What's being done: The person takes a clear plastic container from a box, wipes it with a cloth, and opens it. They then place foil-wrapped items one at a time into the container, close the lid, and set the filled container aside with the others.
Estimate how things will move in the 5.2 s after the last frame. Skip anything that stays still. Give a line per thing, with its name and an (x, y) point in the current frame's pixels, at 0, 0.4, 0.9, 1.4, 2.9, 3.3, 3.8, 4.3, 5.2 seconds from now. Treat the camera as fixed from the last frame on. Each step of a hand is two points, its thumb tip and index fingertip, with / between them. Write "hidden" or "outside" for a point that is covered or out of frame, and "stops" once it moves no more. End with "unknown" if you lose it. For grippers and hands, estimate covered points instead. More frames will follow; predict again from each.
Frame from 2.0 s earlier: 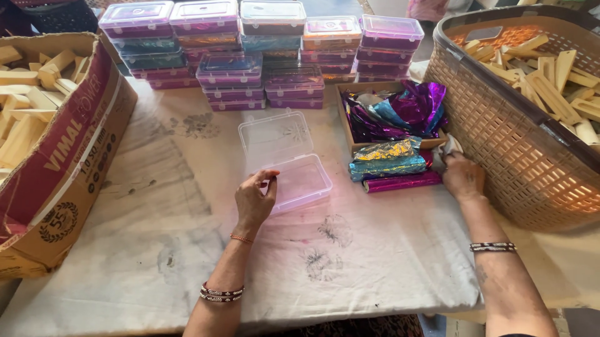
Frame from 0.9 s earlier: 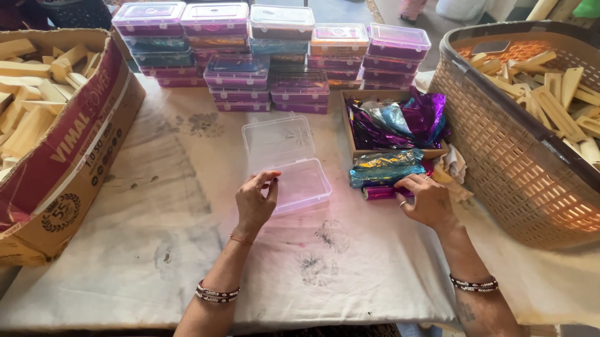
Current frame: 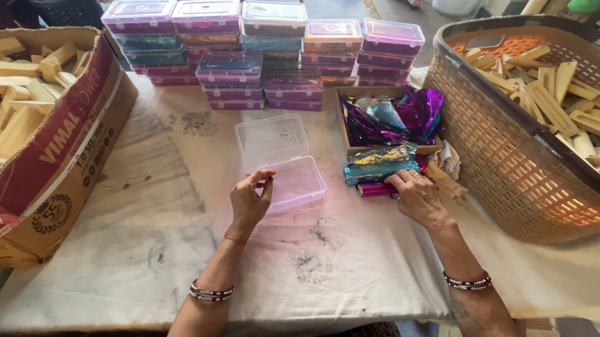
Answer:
blue foil-wrapped block: (381, 168) (380, 170) (377, 172) (378, 173) (375, 178) (374, 179) (375, 177) (376, 181) (335, 185)
left hand: (270, 180)/(273, 173) (271, 181)/(273, 173) (273, 181)/(275, 173) (274, 182)/(276, 175) (274, 182)/(278, 176) (275, 182)/(278, 176) (276, 183)/(278, 177) (276, 182)/(279, 177) (291, 193)/(283, 163)
right hand: (400, 192)/(388, 181) (396, 194)/(386, 181) (398, 199)/(384, 185) (390, 197)/(386, 187) (392, 184)/(390, 173) (393, 183)/(391, 173) (394, 178)/(391, 170) (388, 191)/(395, 174) (359, 175)/(345, 180)

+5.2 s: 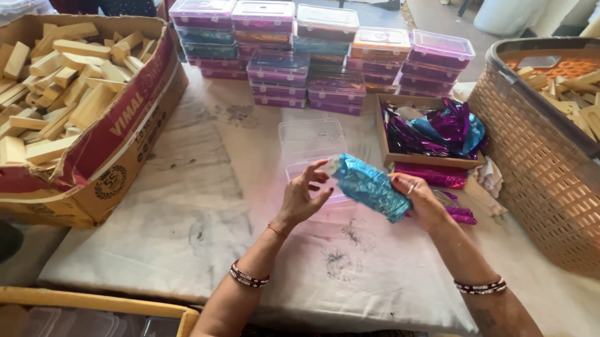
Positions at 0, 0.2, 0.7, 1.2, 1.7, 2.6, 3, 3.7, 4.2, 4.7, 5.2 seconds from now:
blue foil-wrapped block: (370, 187) (358, 201) (352, 207) (352, 204) (348, 183) (354, 188) (349, 189) (350, 185) (349, 187) stops
left hand: (330, 189)/(326, 159) (332, 205)/(330, 159) (330, 208)/(344, 178) (335, 199)/(340, 179) (329, 182)/(328, 170) (332, 194)/(333, 181) (331, 182)/(327, 178) (332, 186)/(330, 175) (329, 181)/(325, 177) (324, 176)/(319, 177) (306, 165)/(299, 158)
right hand: (399, 179)/(383, 183) (382, 190)/(370, 194) (373, 195)/(367, 200) (379, 191)/(366, 193) (378, 207)/(373, 181) (378, 196)/(378, 179) (379, 193)/(374, 184) (383, 191)/(378, 178) (377, 195)/(377, 179) (366, 210)/(370, 184) (371, 201)/(374, 179)

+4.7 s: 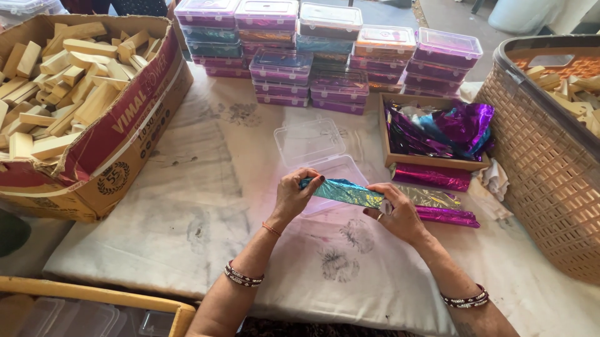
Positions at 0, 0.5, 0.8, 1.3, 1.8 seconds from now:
clear plastic hinged container: (318, 165) (318, 165) (320, 165) (333, 177) (338, 181)
blue foil-wrapped block: (344, 192) (344, 188) (343, 189) (340, 204) (336, 211)
left hand: (322, 177)/(318, 178) (305, 166)/(297, 159) (297, 170)/(275, 151) (302, 178)/(296, 153) (305, 181)/(302, 155)
right hand: (364, 213)/(369, 187) (370, 204)/(374, 182) (370, 203)/(375, 181) (372, 206)/(371, 192) (361, 214)/(361, 205)

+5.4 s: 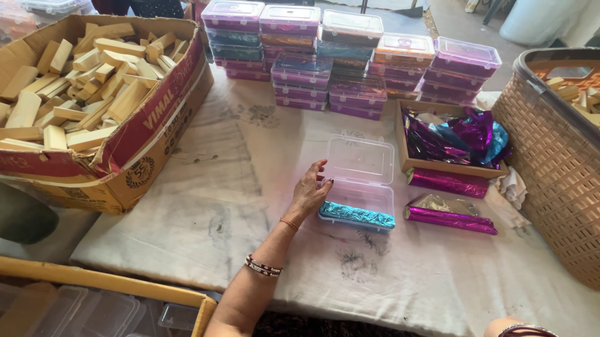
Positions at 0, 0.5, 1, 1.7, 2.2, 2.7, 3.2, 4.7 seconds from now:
magenta foil-wrapped block: (450, 219) (450, 219) (450, 219) (446, 215) (447, 215) (444, 208) (444, 206) (396, 225)
left hand: (330, 182)/(325, 160) (331, 181)/(325, 159) (330, 180)/(324, 159) (331, 178)/(330, 163) (331, 179)/(332, 166) (333, 180)/(333, 167) (332, 180)/(333, 168) (369, 222)/(375, 203)

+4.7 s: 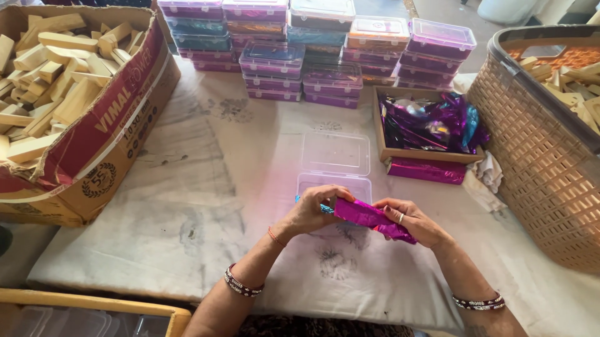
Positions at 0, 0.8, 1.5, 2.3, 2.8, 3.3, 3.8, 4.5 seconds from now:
magenta foil-wrapped block: (373, 219) (361, 193) (338, 186) (339, 188) (333, 194) (337, 195) stops
left hand: (346, 218)/(351, 198) (333, 197)/(330, 183) (310, 183)/(308, 176) (308, 178)/(304, 182) (306, 182)/(303, 183) (311, 179)/(307, 182) (306, 184)/(310, 186) (303, 178)/(307, 183)
right hand: (384, 210)/(371, 212) (387, 203)/(383, 187) (362, 192)/(365, 179) (363, 185)/(369, 181) (359, 197)/(363, 189) (365, 195)/(369, 189) (369, 194)/(371, 187) (370, 190)/(370, 184)

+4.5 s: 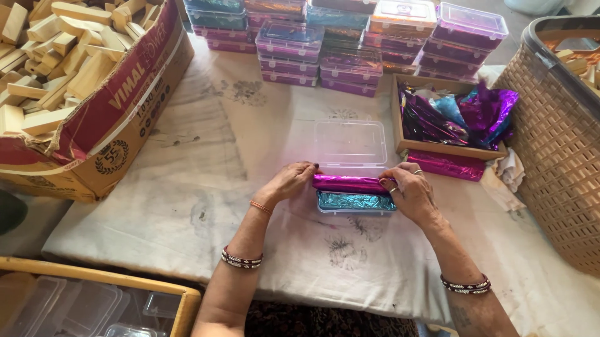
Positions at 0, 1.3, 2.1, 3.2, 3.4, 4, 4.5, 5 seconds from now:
magenta foil-wrapped block: (445, 166) (445, 166) (437, 164) (437, 170) (437, 175) (435, 177) (393, 167) (367, 168)
left hand: (315, 166)/(319, 172) (320, 170)/(321, 162) (323, 172)/(320, 157) (323, 172)/(321, 158) (323, 171)/(321, 158) (322, 169)/(307, 148) (328, 176)/(320, 148) (318, 162)/(321, 149)
right hand: (383, 181)/(383, 176) (401, 173)/(401, 168) (433, 177)/(438, 155) (438, 182)/(439, 162) (441, 183)/(440, 163) (432, 190)/(438, 168) (392, 178)/(400, 156) (369, 181)/(376, 161)

